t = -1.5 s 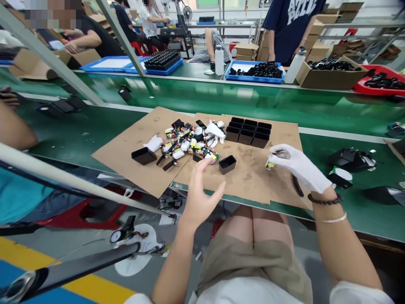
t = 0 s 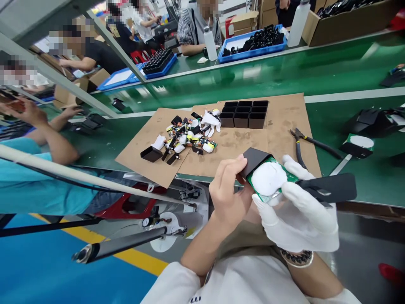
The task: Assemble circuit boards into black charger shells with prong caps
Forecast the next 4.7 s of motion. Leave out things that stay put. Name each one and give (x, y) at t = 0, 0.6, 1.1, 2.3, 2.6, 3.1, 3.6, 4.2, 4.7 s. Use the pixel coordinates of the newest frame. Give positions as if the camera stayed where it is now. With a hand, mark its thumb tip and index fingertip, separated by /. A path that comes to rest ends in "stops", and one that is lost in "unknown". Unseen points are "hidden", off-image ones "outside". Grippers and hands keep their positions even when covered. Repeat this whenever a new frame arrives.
black charger shell: (253, 161) (254, 161) (252, 161) (249, 161) (255, 170) (261, 164) (265, 163) (261, 156) (262, 159)
circuit board with prong cap: (276, 168) (268, 177) (263, 175) (251, 158) (258, 168) (266, 160) hidden hidden hidden
left hand: (248, 172)/(249, 164) (254, 172)/(250, 164) (255, 172)/(248, 164) (257, 168)/(244, 164) (263, 184)/(259, 160) (271, 178)/(261, 163) (266, 171)/(263, 166) (233, 167)/(231, 161) (255, 158)/(260, 150)

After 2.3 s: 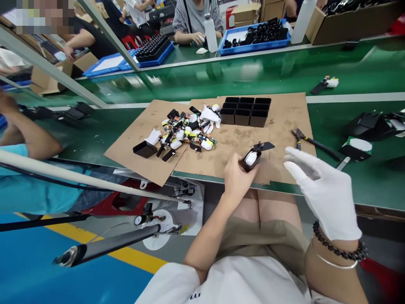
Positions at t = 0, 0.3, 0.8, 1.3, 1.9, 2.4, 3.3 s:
black charger shell: (250, 160) (256, 169) (263, 164) (266, 161) (263, 154) (264, 157) (268, 162)
circuit board with prong cap: (252, 157) (260, 168) (268, 160) hidden hidden hidden hidden
left hand: (258, 167)/(245, 162) (265, 184)/(260, 159) (273, 178)/(262, 162) (267, 171)/(264, 166) (233, 165)/(231, 160) (257, 157)/(263, 149) (264, 154)/(272, 153)
right hand: (283, 164)/(283, 146) (274, 156)/(261, 141) (266, 161)/(264, 151) (266, 164)/(266, 154) (271, 164)/(268, 157) (269, 167)/(266, 159) (267, 164)/(265, 154)

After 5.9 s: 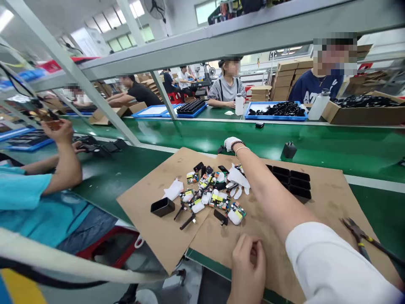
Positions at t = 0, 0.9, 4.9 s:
circuit board with prong cap: (225, 149) (295, 241) hidden
left hand: (255, 243)/(264, 248) (266, 253)/(266, 251) unknown
right hand: (220, 151)/(222, 147) (298, 247)/(296, 223) outside

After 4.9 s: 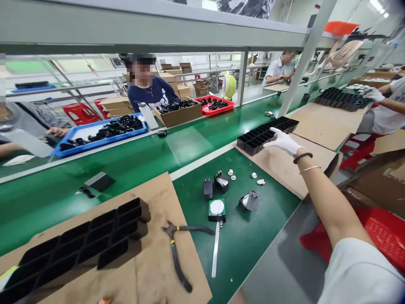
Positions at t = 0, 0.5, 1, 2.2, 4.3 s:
row of black charger shells: (251, 144) hidden hidden (149, 221) (149, 219)
row of black charger shells: (261, 137) (261, 137) (261, 137) (261, 137) (195, 173)

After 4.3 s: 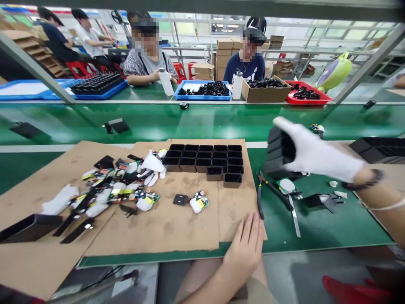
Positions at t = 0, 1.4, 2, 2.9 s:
row of black charger shells: (280, 152) (249, 166) stops
circuit board with prong cap: (318, 129) (298, 118) (222, 233) (236, 264)
black charger shell: (215, 173) (215, 173) (215, 173) (206, 224)
left hand: (258, 241)/(260, 222) (260, 241)/(259, 228) (185, 249)/(193, 242) (212, 245)/(205, 211)
right hand: (269, 170)/(260, 129) (291, 123)/(293, 122) (236, 216)/(220, 204) (258, 240)/(254, 216)

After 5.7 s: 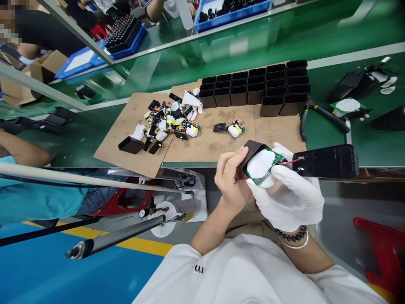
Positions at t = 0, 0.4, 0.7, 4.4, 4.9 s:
circuit board with prong cap: (262, 165) (281, 159) (293, 148) (260, 159) hidden
left hand: (249, 162)/(249, 152) (257, 153)/(249, 149) (259, 152)/(251, 147) (251, 157)/(251, 150) (243, 161)/(243, 152)
right hand: (244, 187)/(266, 168) (278, 171)/(307, 154) (310, 152)/(310, 141) (249, 170)/(261, 160) unknown

